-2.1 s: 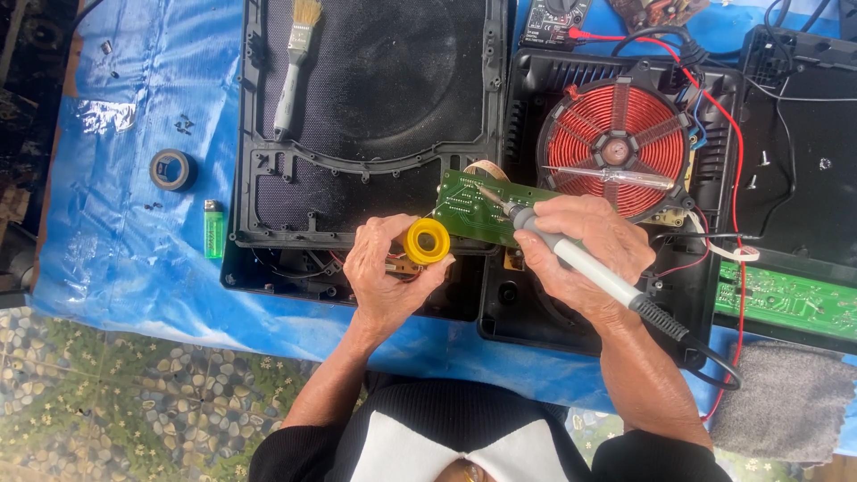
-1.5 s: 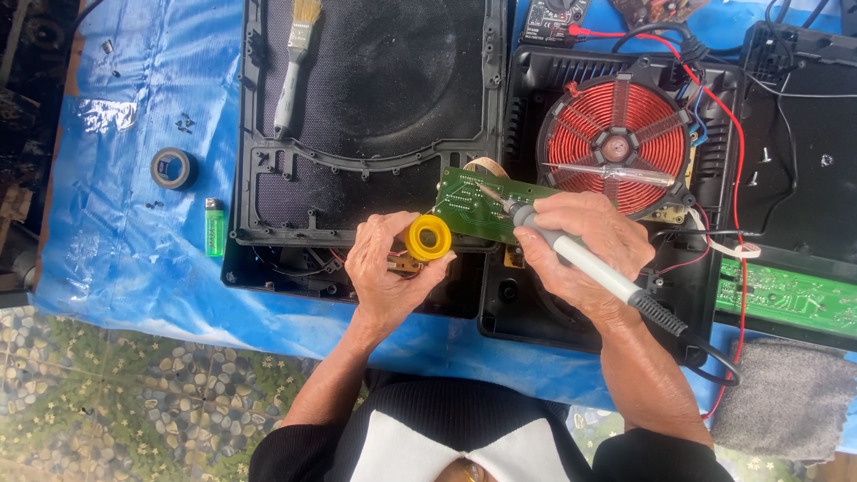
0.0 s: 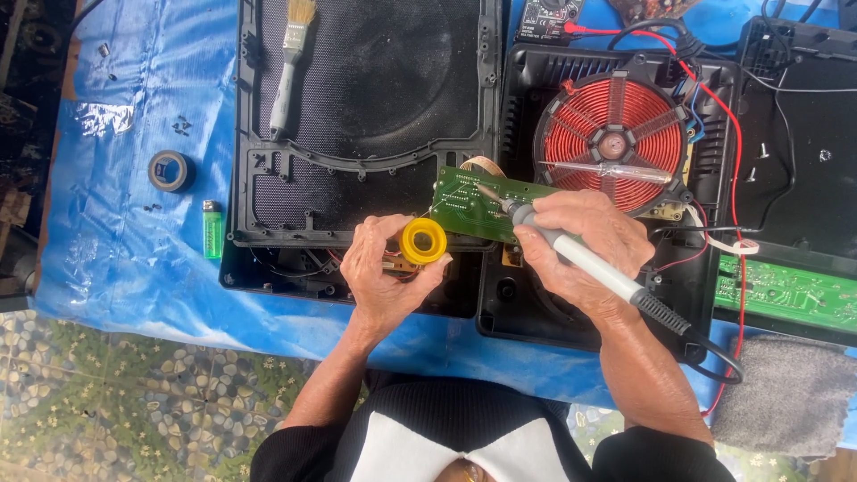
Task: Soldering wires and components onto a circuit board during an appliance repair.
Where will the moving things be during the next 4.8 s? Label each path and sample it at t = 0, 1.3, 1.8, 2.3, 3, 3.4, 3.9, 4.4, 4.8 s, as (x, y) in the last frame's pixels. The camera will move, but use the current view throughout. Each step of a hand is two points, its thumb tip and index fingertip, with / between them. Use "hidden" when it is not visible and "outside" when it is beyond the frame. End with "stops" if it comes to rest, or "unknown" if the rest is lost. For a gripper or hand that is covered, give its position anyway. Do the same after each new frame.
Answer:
white and gray soldering iron: (583, 258) (576, 259) (569, 255) (591, 256) (563, 249) (552, 248) (609, 248) (614, 239) (608, 241)
left hand: (447, 248)/(414, 220) (443, 248)/(408, 220) (444, 247)/(409, 219) (441, 247)/(406, 221) (441, 250)/(396, 233) (438, 248)/(394, 232) (448, 254)/(408, 229) (456, 259)/(426, 230) (454, 258)/(426, 230)
right hand: (509, 221)/(530, 218) (507, 226)/(528, 220) (500, 225)/(522, 218) (524, 219)/(545, 219) (499, 229)/(518, 213) (490, 233)/(510, 215) (541, 216)/(564, 212) (550, 201)/(563, 205) (537, 202)/(553, 207)

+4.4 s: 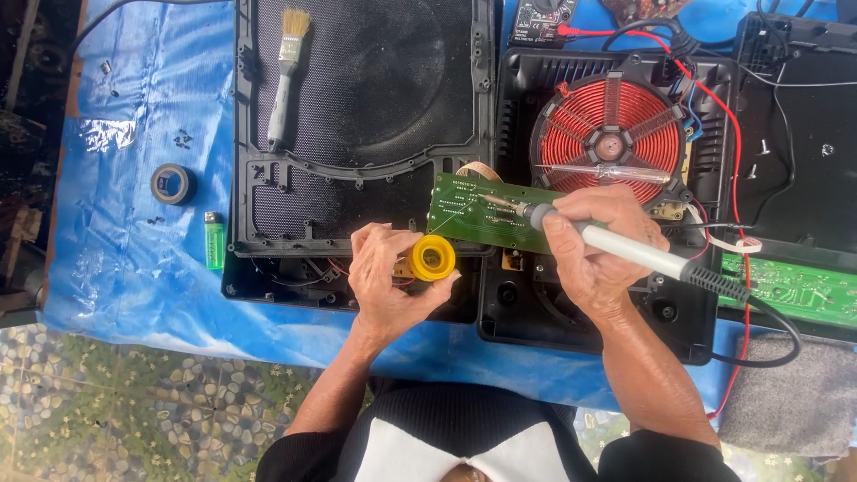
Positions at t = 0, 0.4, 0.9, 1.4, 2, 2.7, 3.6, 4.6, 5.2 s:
white and gray soldering iron: (611, 242) (604, 244) (602, 244) (603, 244) (604, 242) (595, 242) (599, 237) (593, 239) (581, 239)
right hand: (545, 206)/(559, 209) (532, 207)/(549, 211) (533, 206)/(548, 210) (529, 203)/(546, 210) (533, 204)/(550, 208) (523, 206)/(541, 210) (535, 201)/(554, 205) (520, 211)/(543, 205) (510, 215)/(534, 205)

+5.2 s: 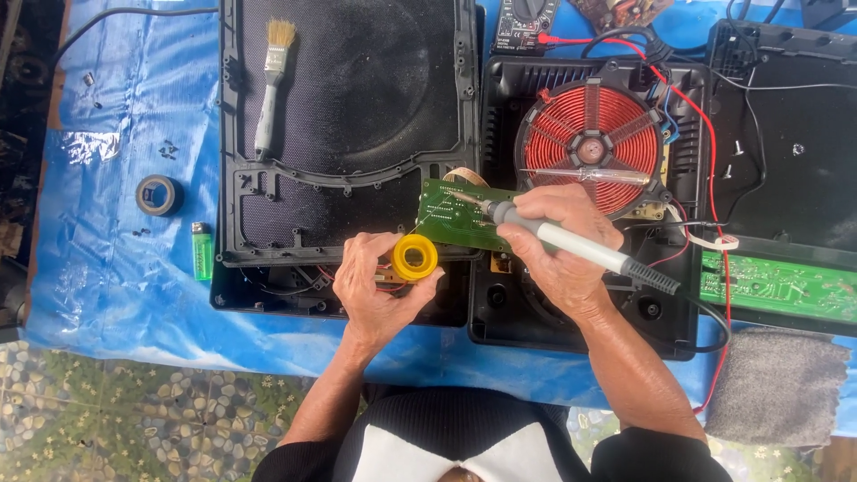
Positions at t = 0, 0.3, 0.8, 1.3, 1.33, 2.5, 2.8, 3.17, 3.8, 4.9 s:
yellow solder wire spool: (414, 257) (411, 256) (407, 254) (402, 253) (402, 253) (402, 254) (402, 256) (403, 259) (405, 267) (413, 278)
left hand: (438, 261)/(403, 236) (436, 261)/(399, 237) (434, 259)/(395, 238) (429, 258)/(389, 238) (429, 259)/(390, 238) (427, 260)/(390, 239) (430, 264)/(390, 245) (429, 270)/(388, 247) (429, 273)/(393, 252) (435, 283)/(403, 261)

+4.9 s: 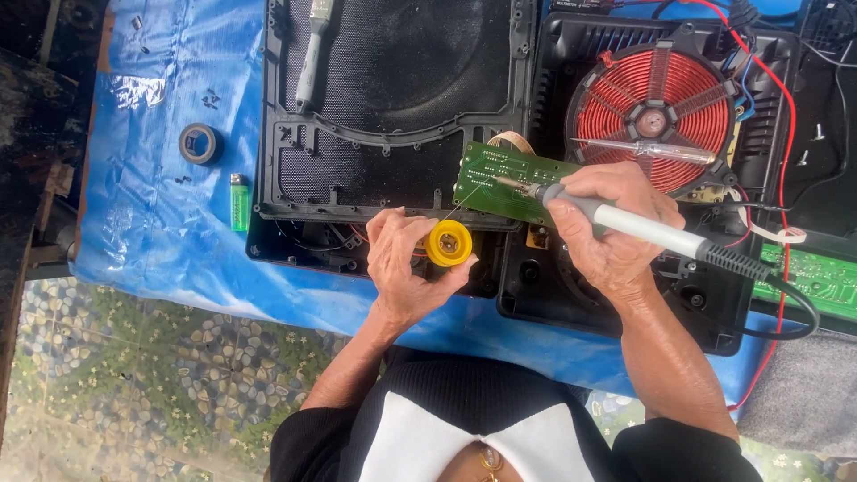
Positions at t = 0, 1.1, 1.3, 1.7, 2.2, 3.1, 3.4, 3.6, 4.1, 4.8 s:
white and gray soldering iron: (625, 224) (613, 225) (610, 224) (610, 227) (603, 228) (592, 229) stops
right hand: (553, 188)/(569, 187) (534, 196)/(555, 187) (533, 196)/(554, 189) (533, 200)/(555, 190) (530, 202)/(550, 189) (519, 208)/(541, 193) stops

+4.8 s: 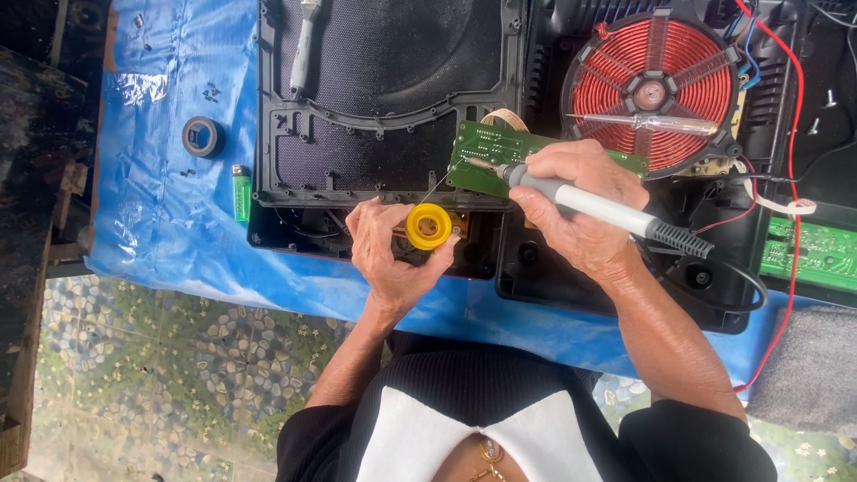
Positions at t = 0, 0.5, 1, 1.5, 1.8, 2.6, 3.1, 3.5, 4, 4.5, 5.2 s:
white and gray soldering iron: (584, 202) (583, 204) (589, 207) (592, 207) (595, 207) (604, 203) (606, 204) (617, 200) (630, 194) (629, 192) (660, 184)
yellow solder wire spool: (428, 226) (427, 228) (430, 231) (431, 232) (432, 233) (436, 235) (436, 233) (435, 231) (441, 233) (457, 229) (469, 235)
left hand: (457, 231)/(415, 211) (457, 231)/(415, 212) (457, 237)/(420, 214) (461, 240)/(422, 216) (462, 240)/(422, 217) (463, 241)/(424, 219) (466, 239)/(426, 217) (464, 236)/(426, 214) (468, 238)/(434, 215) (485, 235)/(449, 209) (495, 245)/(462, 213)
right hand: (510, 181)/(532, 167) (510, 183)/(532, 166) (516, 181)/(535, 170) (519, 180)/(538, 173) (520, 180)/(539, 174) (528, 175)/(551, 170) (529, 171)/(549, 169) (541, 164)/(559, 164) (548, 157)/(567, 163) (553, 155)/(570, 160) (588, 151)/(597, 164)

